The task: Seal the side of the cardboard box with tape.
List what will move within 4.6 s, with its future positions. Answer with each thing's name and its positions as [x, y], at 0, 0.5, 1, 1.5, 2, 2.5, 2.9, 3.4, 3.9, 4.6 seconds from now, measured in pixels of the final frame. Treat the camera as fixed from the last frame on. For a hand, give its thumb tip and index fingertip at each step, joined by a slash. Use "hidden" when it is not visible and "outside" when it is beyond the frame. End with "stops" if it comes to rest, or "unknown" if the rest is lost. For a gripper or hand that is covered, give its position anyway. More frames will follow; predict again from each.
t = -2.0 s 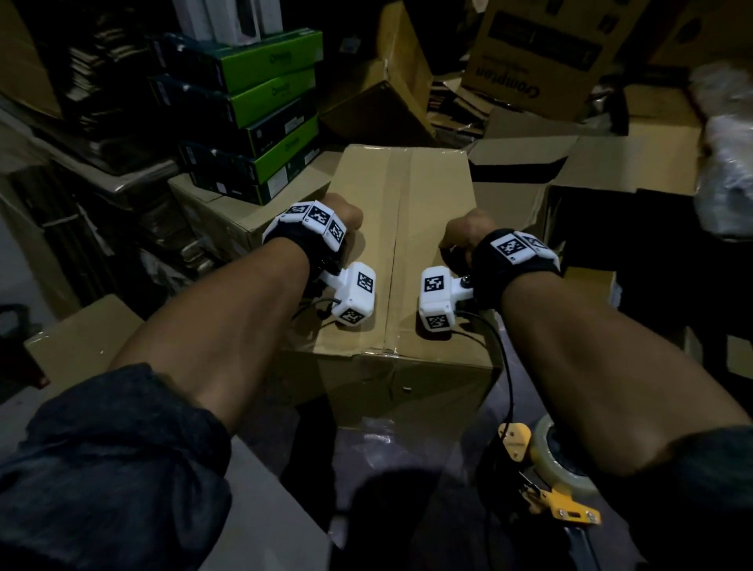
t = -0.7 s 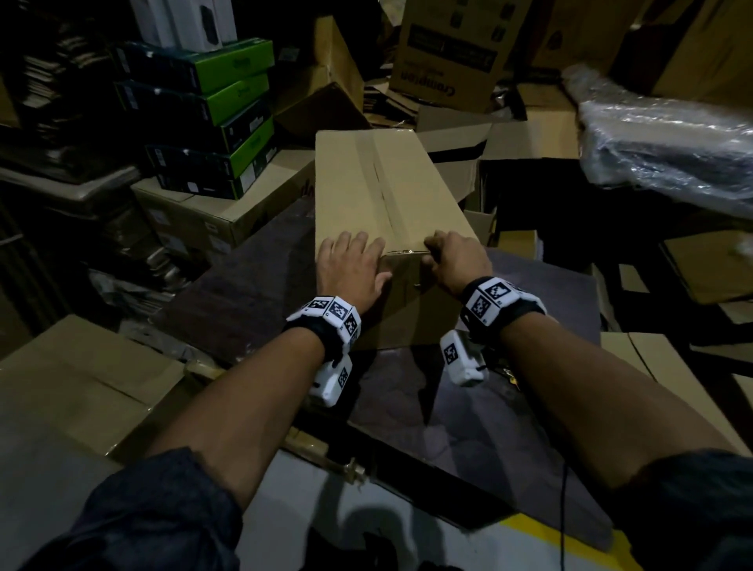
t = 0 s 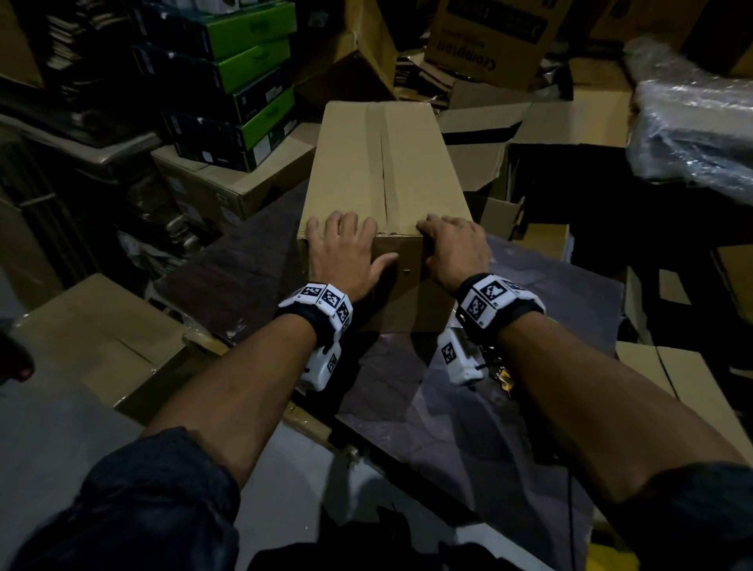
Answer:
yellow and black tape dispenser: [502, 377] [502, 377] [517, 353] [515, 354] [527, 320] [518, 309] [491, 310] [492, 332] [475, 290] [454, 187]
left hand: [396, 251]/[365, 231] [395, 260]/[365, 229] [429, 334]/[423, 300] [428, 371]/[420, 373] [450, 325]/[458, 370] [443, 341]/[447, 354] [412, 352]/[408, 353] [321, 310]/[312, 321] [283, 260]/[275, 292] [281, 219]/[284, 248]
right hand: [432, 253]/[421, 230] [435, 259]/[427, 233] [534, 394]/[566, 391] [522, 407]/[527, 410] [516, 393]/[524, 390] [506, 381]/[515, 387] [478, 388]/[486, 388] [477, 407]/[488, 416] [457, 356]/[471, 365] [469, 231]/[485, 236]

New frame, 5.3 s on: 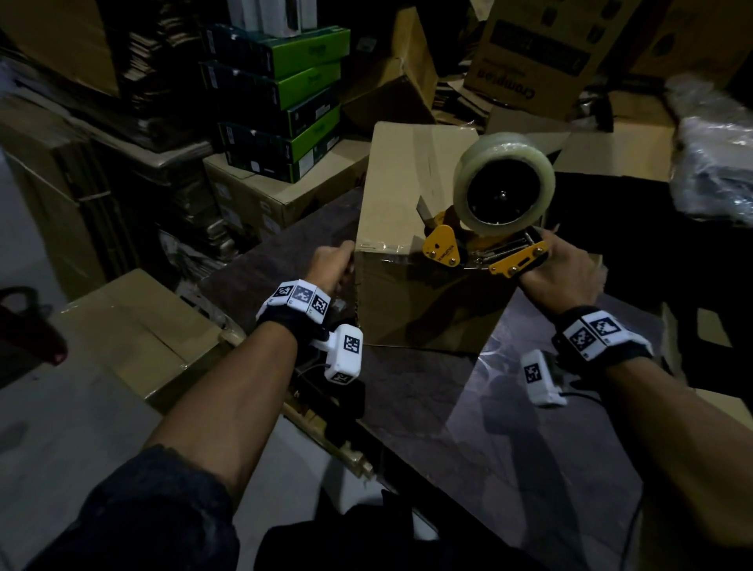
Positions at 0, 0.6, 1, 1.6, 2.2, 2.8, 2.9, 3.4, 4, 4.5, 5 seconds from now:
taped brown cardboard box: [424, 235] [424, 235] [424, 235] [424, 235] [439, 237] [458, 230] [460, 229] [461, 228] [432, 236] [428, 231] [432, 225]
yellow and black tape dispenser: [492, 220] [497, 220] [500, 218] [497, 220] [503, 200] [511, 202] [514, 201] [517, 201] [462, 217] [520, 214] [605, 221]
left hand: [351, 242]/[352, 266] [359, 254]/[362, 243] [355, 259]/[359, 246] [358, 243]/[361, 246] [366, 231]/[376, 242] [378, 226]/[385, 243] [383, 225]/[391, 246] [380, 223]/[394, 247] [337, 218]/[342, 229] [334, 221]/[327, 229] [336, 217]/[326, 224]
right hand: [516, 258]/[527, 250] [519, 258]/[533, 254] [517, 260]/[529, 260] [516, 260]/[530, 263] [532, 238]/[543, 242] [545, 229]/[562, 234] [547, 228]/[565, 233] [537, 239]/[549, 239] [486, 275]/[497, 260] [523, 268]/[535, 263] [595, 277]/[605, 276]

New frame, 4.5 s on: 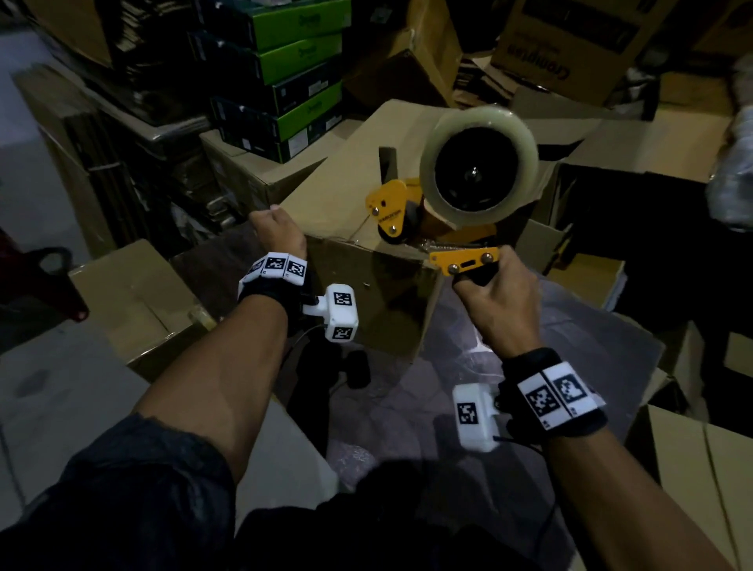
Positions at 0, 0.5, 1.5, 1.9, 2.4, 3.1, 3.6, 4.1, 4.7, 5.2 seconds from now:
taped brown cardboard box: [379, 224] [385, 217] [387, 220] [383, 215] [381, 218] [380, 219] [383, 222] [382, 219] [380, 218] [370, 209]
yellow and black tape dispenser: [456, 212] [559, 227] [529, 267] [532, 274] [542, 282] [507, 283] [530, 376] [521, 384] [520, 368] [520, 368]
left hand: [267, 207]/[266, 214] [271, 202]/[266, 209] [288, 203]/[264, 201] [435, 264]/[431, 245] [425, 260]/[423, 242] [423, 259]/[423, 239] [454, 256]/[425, 254] [453, 255]/[426, 252] [430, 265]/[428, 241] [381, 250]/[391, 220]
right hand: [453, 274]/[472, 270] [540, 292]/[557, 291] [508, 328]/[516, 325] [507, 336]/[510, 343] [522, 343]/[533, 344] [529, 344]/[546, 344] [511, 427]/[525, 426] [505, 430]/[514, 440] [491, 345]/[514, 333] [403, 256]/[419, 237]

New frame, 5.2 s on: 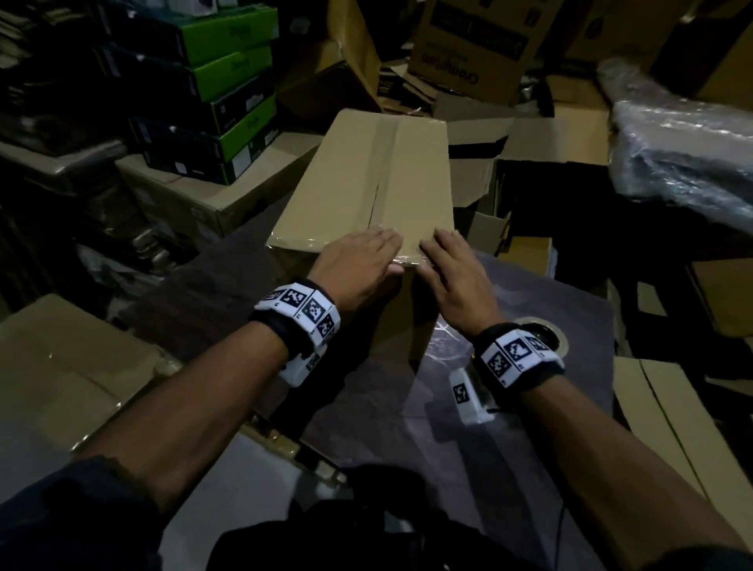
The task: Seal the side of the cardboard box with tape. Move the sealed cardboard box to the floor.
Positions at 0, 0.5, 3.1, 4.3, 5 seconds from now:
taped brown cardboard box: [367, 224] [352, 221] [354, 275] outside outside
left hand: [401, 264]/[397, 232] [346, 251]/[357, 217] [305, 216]/[290, 211] outside outside
right hand: [421, 266]/[426, 245] [404, 262]/[424, 242] [401, 233]/[412, 222] outside outside

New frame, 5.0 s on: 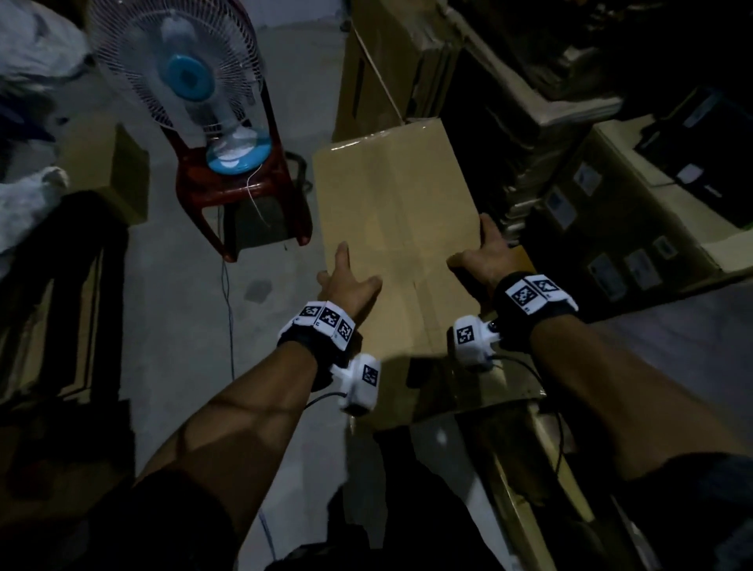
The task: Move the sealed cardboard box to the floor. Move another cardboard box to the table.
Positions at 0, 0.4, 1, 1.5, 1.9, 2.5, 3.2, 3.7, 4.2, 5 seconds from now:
taped brown cardboard box: [412, 271] [407, 265] [414, 259] [429, 298] stops
left hand: [379, 275]/[342, 243] [391, 267]/[366, 237] [408, 287]/[401, 258] [496, 477]/[515, 434] outside unknown
right hand: [447, 257]/[471, 218] [448, 254]/[461, 225] [498, 299]/[506, 283] outside/[608, 570] outside unknown

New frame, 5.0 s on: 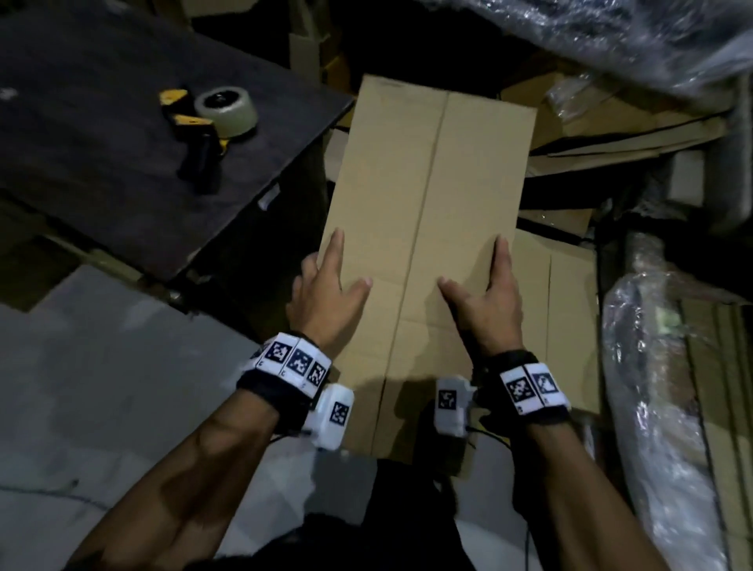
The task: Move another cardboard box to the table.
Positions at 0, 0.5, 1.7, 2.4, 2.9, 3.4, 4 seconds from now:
plain untaped cardboard box: [418, 259] [238, 224] outside [45, 55] [99, 35] [63, 12] outside
left hand: [366, 277]/[335, 227] [34, 250]/outside outside outside outside outside outside
right hand: [444, 279]/[506, 236] [242, 265]/[359, 167] outside outside outside outside outside

